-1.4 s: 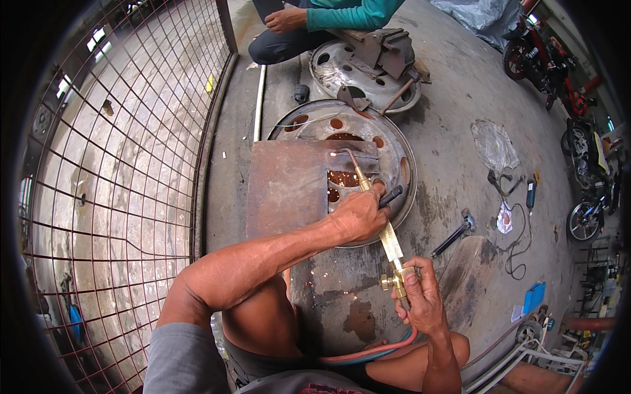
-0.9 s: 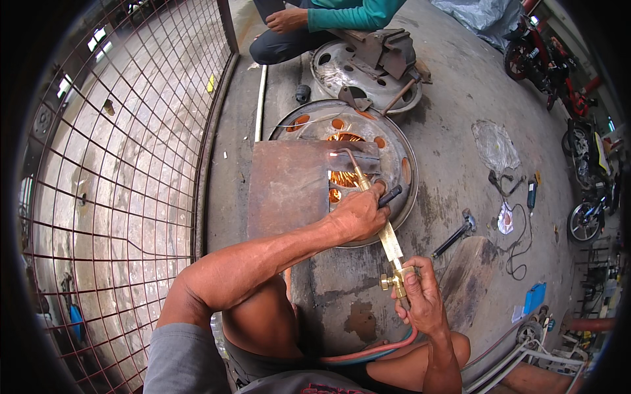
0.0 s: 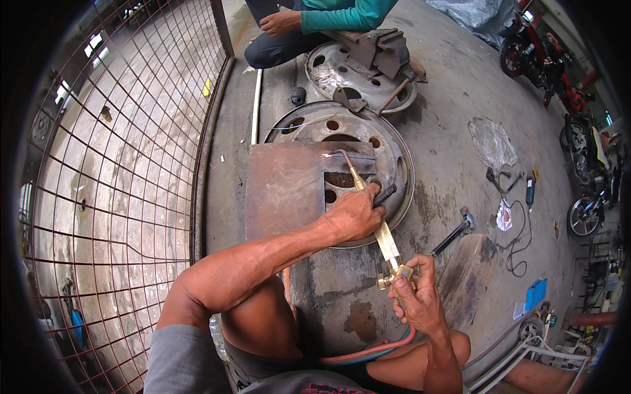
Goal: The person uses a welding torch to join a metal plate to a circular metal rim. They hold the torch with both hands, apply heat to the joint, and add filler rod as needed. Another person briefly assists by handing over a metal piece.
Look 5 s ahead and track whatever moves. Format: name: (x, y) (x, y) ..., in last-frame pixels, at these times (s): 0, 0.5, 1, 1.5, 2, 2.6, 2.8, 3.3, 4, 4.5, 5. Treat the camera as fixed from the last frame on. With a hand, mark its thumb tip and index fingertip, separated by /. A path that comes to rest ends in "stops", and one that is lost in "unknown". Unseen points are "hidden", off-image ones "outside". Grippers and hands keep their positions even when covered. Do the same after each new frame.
brass gas torch with hoses: (385, 239) (385, 238) (385, 239) (386, 239) (386, 239) (385, 239) (384, 239) (386, 238) (403, 219) (404, 201) (406, 202)
black pen-shaped tool: (385, 195) (385, 194) (386, 194) (386, 194) (386, 194) (386, 195) (385, 195) (386, 193) (395, 171) (389, 158) (390, 165)
left hand: (380, 209)/(372, 202) (379, 208)/(373, 201) (379, 208)/(372, 203) (380, 206)/(371, 203) (379, 205)/(372, 203) (379, 206)/(372, 202) (377, 206)/(371, 202) (380, 208)/(372, 200) (392, 187)/(382, 182) (392, 172)/(383, 170) (394, 175)/(382, 177)

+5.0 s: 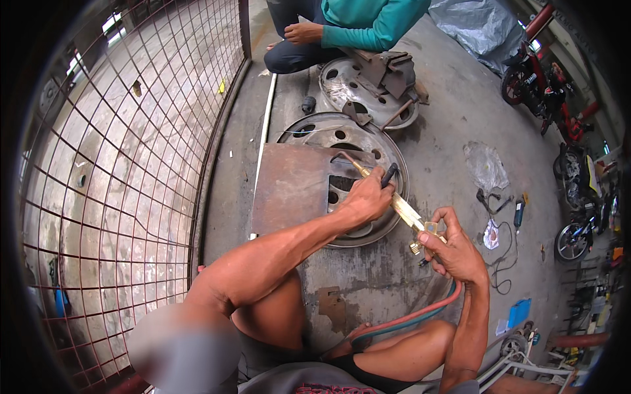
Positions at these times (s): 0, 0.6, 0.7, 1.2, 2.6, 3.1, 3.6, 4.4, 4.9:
brass gas torch with hoses: (401, 206) (408, 206) (407, 201) (412, 193) (401, 195) stops
black pen-shaped tool: (389, 174) (396, 179) (393, 174) (400, 162) (386, 166) stops
left hand: (392, 183)/(381, 184) (401, 183)/(387, 181) (399, 178)/(386, 176) (402, 166)/(391, 165) (393, 172)/(389, 179) stops
right hand: (420, 232)/(434, 226) (436, 227)/(431, 223) (438, 225)/(431, 221) (441, 216)/(433, 215) (416, 220)/(413, 216) (418, 219)/(427, 207) (420, 218)/(427, 212) stops

